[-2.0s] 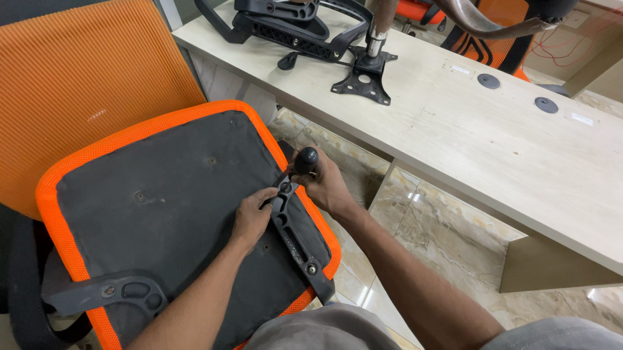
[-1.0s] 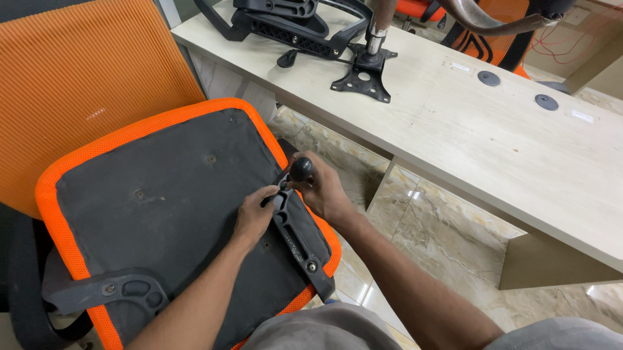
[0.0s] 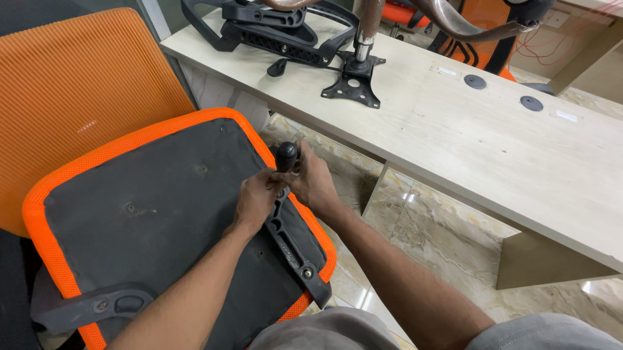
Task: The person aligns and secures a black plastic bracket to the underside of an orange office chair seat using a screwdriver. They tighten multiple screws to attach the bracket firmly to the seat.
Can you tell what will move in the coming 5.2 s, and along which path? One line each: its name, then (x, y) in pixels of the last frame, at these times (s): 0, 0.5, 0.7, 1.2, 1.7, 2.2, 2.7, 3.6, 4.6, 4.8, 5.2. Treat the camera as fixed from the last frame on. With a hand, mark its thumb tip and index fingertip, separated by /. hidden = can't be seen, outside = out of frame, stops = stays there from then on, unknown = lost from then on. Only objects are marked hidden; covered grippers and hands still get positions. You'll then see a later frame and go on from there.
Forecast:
black-handled screwdriver: (285, 160) (281, 155) (281, 155) (280, 153) (277, 151) (274, 147) (274, 153) (262, 148) (268, 153) (281, 148) (280, 163)
left hand: (281, 180)/(279, 182) (286, 185)/(279, 180) (288, 177)/(281, 168) (283, 169)/(283, 162) (283, 174)/(278, 165) (281, 170)/(277, 157) (285, 176)/(282, 165) (278, 229)/(264, 188) stops
right hand: (273, 175)/(289, 153) (267, 163)/(282, 137) (265, 160)/(274, 130) (271, 154)/(275, 126) (265, 161)/(271, 134) (258, 153)/(273, 128) (264, 160)/(267, 134) (245, 159)/(261, 139) (260, 153)/(265, 131) (275, 154)/(285, 132) (284, 169)/(284, 156)

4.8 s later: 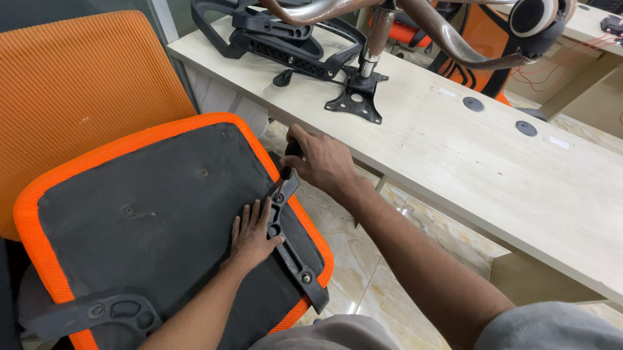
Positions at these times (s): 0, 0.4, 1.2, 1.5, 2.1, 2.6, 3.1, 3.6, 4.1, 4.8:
black-handled screwdriver: (290, 158) (288, 173) (292, 179) (304, 171) (294, 177) (303, 182) (297, 188) (305, 191) (294, 191) (299, 186)
right hand: (284, 164)/(294, 143) (292, 179)/(292, 166) (289, 173)/(306, 164) (305, 181)/(302, 152) (305, 184)/(301, 171) (315, 192)/(306, 174) (304, 194)/(298, 190) (311, 198)/(304, 194) (309, 190)/(312, 183) (316, 194)/(301, 184)

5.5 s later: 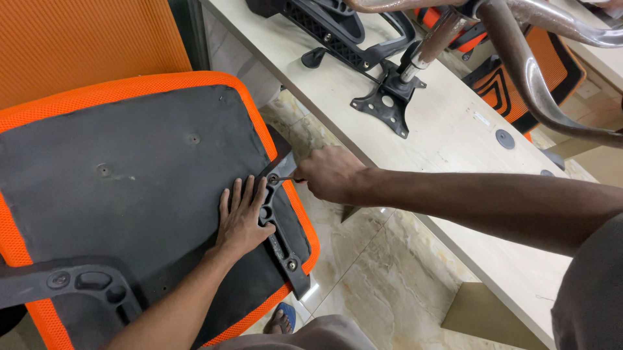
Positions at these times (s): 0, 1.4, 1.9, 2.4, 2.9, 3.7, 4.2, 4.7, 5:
black-handled screwdriver: (298, 178) (301, 175) (289, 187) (298, 187) (306, 213) (339, 290) (337, 287) (327, 277) (327, 271)
orange-edged chair seat: (149, 190) (149, 190) (149, 190) (149, 190) (149, 190) (149, 190) (153, 205) (149, 206) (132, 208)
black plastic bracket: (273, 232) (273, 232) (273, 232) (273, 232) (273, 232) (273, 232) (275, 232) (271, 231) (254, 231)
left hand: (271, 228)/(261, 178) (270, 228)/(261, 179) (268, 228)/(260, 178) (267, 228)/(259, 179) (267, 229)/(259, 180) (283, 283)/(274, 241) (277, 292)/(270, 251) (254, 273)/(238, 238) (172, 268)/(141, 235)
right hand: (312, 181)/(298, 180) (312, 179)/(305, 177) (301, 197)/(310, 190) (307, 189)/(294, 185) (312, 229)/(306, 206) (364, 307)/(335, 285) (362, 294)/(332, 283) (349, 291)/(328, 273) (316, 292)/(318, 286)

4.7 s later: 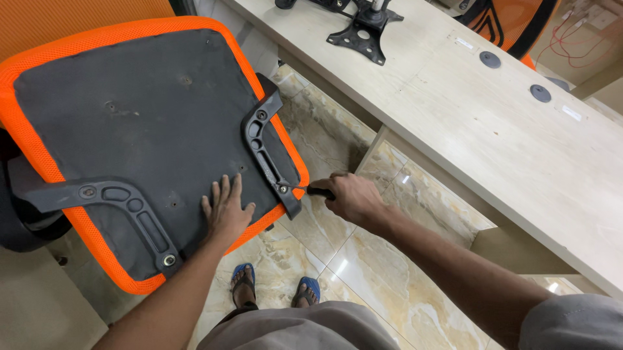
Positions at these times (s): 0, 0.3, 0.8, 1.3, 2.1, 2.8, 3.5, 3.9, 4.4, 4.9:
black-handled screwdriver: (313, 191) (320, 201) (320, 197) (320, 189) (301, 191) (318, 192) (310, 185) (309, 182) (297, 168) (290, 172)
orange-edged chair seat: (154, 141) (141, 149) (171, 145) (165, 137) (165, 138) (156, 137) stops
black plastic bracket: (260, 154) (247, 160) (266, 158) (260, 146) (260, 149) (256, 145) stops
left hand: (253, 205)/(236, 174) (180, 200)/(151, 170) (147, 211)/(73, 225) (77, 206)/(78, 232) (282, 206)/(267, 163) (283, 201)/(270, 167) (289, 210)/(269, 167) (288, 210)/(269, 166) (286, 207)/(268, 164) (270, 189)/(257, 149)
right hand: (333, 201)/(314, 188) (310, 218)/(313, 217) (304, 209)/(304, 209) (297, 204)/(298, 204) (300, 215)/(302, 211) (334, 206)/(329, 186) (322, 196)/(314, 178) (321, 191)/(313, 175) (302, 173)/(297, 161) (293, 174)/(303, 172)

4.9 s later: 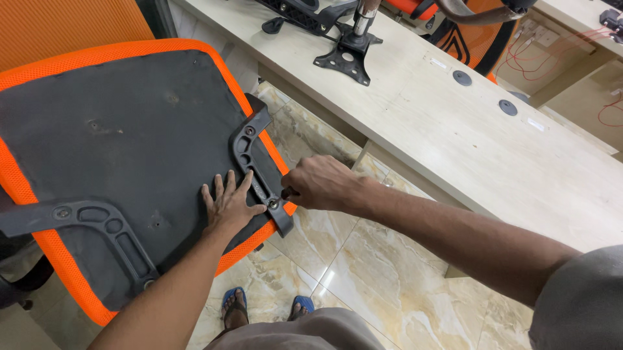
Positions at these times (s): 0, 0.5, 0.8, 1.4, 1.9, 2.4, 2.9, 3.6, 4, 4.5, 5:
black-handled screwdriver: (287, 193) (298, 201) (298, 195) (288, 194) (278, 188) (280, 189) (279, 190) (273, 188) (283, 187) (289, 188) (277, 191)
orange-edged chair seat: (141, 163) (150, 160) (139, 162) (134, 161) (117, 138) (115, 132) stops
black plastic bracket: (248, 170) (256, 171) (244, 170) (250, 173) (235, 160) stops
left hand: (264, 210)/(249, 171) (225, 196)/(207, 160) (183, 174)/(154, 146) (198, 167)/(164, 140) (251, 202)/(264, 183) (252, 204)/(266, 185) (254, 205)/(267, 185) (253, 200)/(265, 181) stops
right hand: (290, 196)/(299, 192) (307, 208)/(296, 201) (312, 204)/(295, 192) (295, 203)/(283, 193) (288, 198)/(281, 185) (294, 200)/(284, 184) (295, 198)/(280, 186) (275, 187)/(285, 190) (304, 191)/(299, 184) (298, 196)/(300, 182) (282, 195)/(291, 195)

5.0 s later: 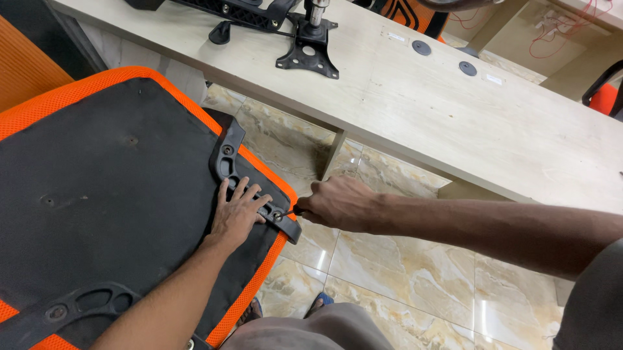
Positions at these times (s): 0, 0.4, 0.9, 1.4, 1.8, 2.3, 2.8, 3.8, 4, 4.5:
black-handled screwdriver: (298, 209) (304, 206) (303, 211) (304, 207) (286, 214) (304, 207) (309, 208) (306, 203) (305, 204) (310, 205)
right hand: (306, 213)/(311, 209) (323, 204)/(315, 196) (318, 213)/(301, 213) (323, 205)/(300, 205) (299, 221)/(312, 218) (310, 209)/(308, 210) (316, 209)/(311, 209) (312, 207)/(306, 204) (313, 206)/(308, 203) (321, 207)/(314, 206)

